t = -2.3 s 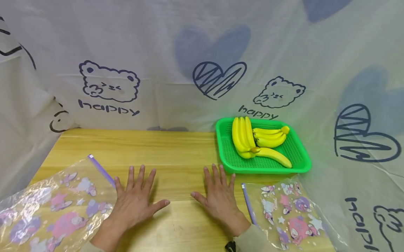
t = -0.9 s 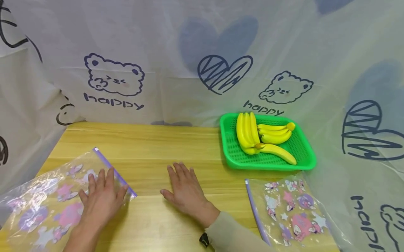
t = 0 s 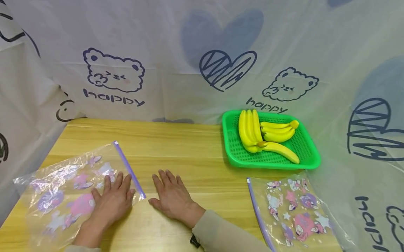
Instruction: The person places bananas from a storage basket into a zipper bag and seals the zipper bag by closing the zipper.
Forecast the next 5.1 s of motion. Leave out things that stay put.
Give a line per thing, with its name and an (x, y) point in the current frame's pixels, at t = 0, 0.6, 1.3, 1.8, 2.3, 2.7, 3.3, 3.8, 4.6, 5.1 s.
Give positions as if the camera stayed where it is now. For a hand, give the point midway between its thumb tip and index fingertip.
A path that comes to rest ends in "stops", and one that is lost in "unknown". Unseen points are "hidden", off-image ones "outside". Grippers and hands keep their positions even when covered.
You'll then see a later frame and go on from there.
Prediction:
clear printed zipper bag with purple zip: (77, 193) (113, 178) (142, 175) (152, 170) (164, 165) (169, 165) (167, 165) (165, 163) (164, 159) (168, 151)
left hand: (135, 179) (155, 185) (164, 193) (171, 193) (166, 185) (166, 184) (173, 189) (179, 190) (176, 185) (171, 165)
right hand: (153, 184) (160, 173) (175, 168) (184, 170) (194, 175) (199, 181) (195, 175) (195, 175) (194, 171) (195, 157)

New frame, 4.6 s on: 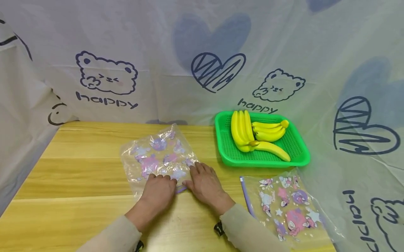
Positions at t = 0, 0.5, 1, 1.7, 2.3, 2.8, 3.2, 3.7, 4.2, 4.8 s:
clear printed zipper bag with purple zip: (158, 160) (160, 150) (169, 150) (164, 170) (172, 170) (171, 173) (174, 173) (173, 180) (171, 179) (171, 184)
left hand: (170, 186) (164, 165) (164, 152) (157, 146) (142, 154) (157, 154) (157, 154) (144, 159) (151, 158) (150, 162)
right hand: (188, 171) (188, 157) (185, 148) (184, 143) (202, 144) (195, 151) (195, 149) (203, 150) (201, 152) (203, 155)

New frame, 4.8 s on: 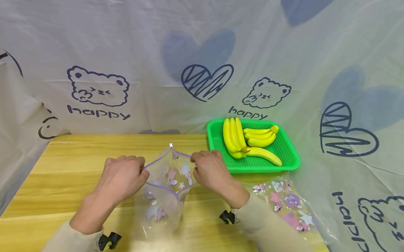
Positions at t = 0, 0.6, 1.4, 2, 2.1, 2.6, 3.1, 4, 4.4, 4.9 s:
clear printed zipper bag with purple zip: (164, 193) (158, 192) (158, 187) (157, 185) (157, 185) (157, 186) (157, 186) (156, 187) (156, 187) (155, 183)
large bunch of yellow bananas: (234, 137) (234, 137) (234, 137) (229, 129) (229, 129) (223, 135) (220, 139) (220, 140) (218, 136) (193, 139)
left hand: (143, 171) (154, 168) (151, 166) stops
right hand: (196, 163) (177, 159) (217, 135) (227, 141) (228, 142) (228, 146) (226, 148) (226, 149) (226, 145) (207, 156)

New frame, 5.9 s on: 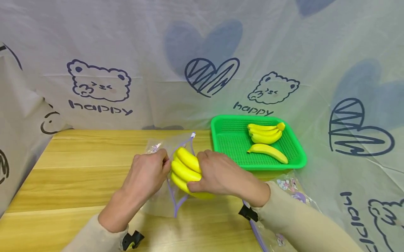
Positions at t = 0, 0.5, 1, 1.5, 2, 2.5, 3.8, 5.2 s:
clear printed zipper bag with purple zip: (166, 185) (175, 187) (174, 169) (170, 162) (165, 155) (176, 161) (184, 184) (176, 185)
large bunch of yellow bananas: (187, 172) (194, 168) (194, 165) (188, 165) (186, 161) (185, 158) (179, 164) (175, 180)
left hand: (168, 161) (173, 167) (175, 168) (174, 167) (174, 167) (175, 167) (168, 166) (156, 174)
right hand: (195, 173) (196, 163) (194, 156) (188, 149) (190, 143) (189, 147) (179, 162) (197, 167)

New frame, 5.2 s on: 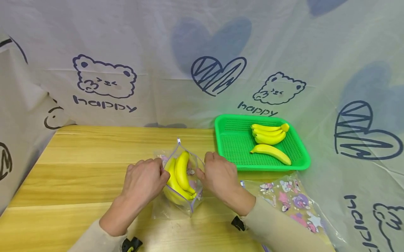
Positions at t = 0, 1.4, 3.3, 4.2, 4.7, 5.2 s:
clear printed zipper bag with purple zip: (180, 183) (183, 180) (180, 179) (168, 179) (177, 172) (182, 168)
large bunch of yellow bananas: (179, 178) (181, 169) (176, 176) (159, 179) (177, 171) (181, 168)
left hand: (161, 173) (161, 159) (172, 168) (152, 160) (156, 152) (162, 149)
right hand: (202, 166) (205, 160) (170, 174) (196, 168) (197, 150) (199, 143)

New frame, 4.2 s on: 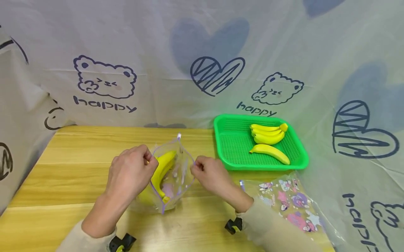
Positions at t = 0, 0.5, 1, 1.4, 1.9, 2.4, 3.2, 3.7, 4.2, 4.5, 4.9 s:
clear printed zipper bag with purple zip: (167, 178) (177, 171) (181, 167) (183, 164) (185, 159) (190, 158) (187, 158) (181, 158) (170, 161) (168, 161) (167, 160)
large bunch of yellow bananas: (159, 178) (177, 170) (180, 167) (181, 169) (186, 168) (189, 169) (185, 171) (181, 172) (170, 171) stops
left hand: (151, 160) (156, 151) (162, 148) (166, 150) (172, 162) (165, 155) (155, 148) (142, 145) (127, 139) (125, 138) (132, 138)
right hand: (195, 167) (196, 149) (198, 142) (199, 137) (202, 132) (209, 139) (221, 123) (219, 131) (216, 141) stops

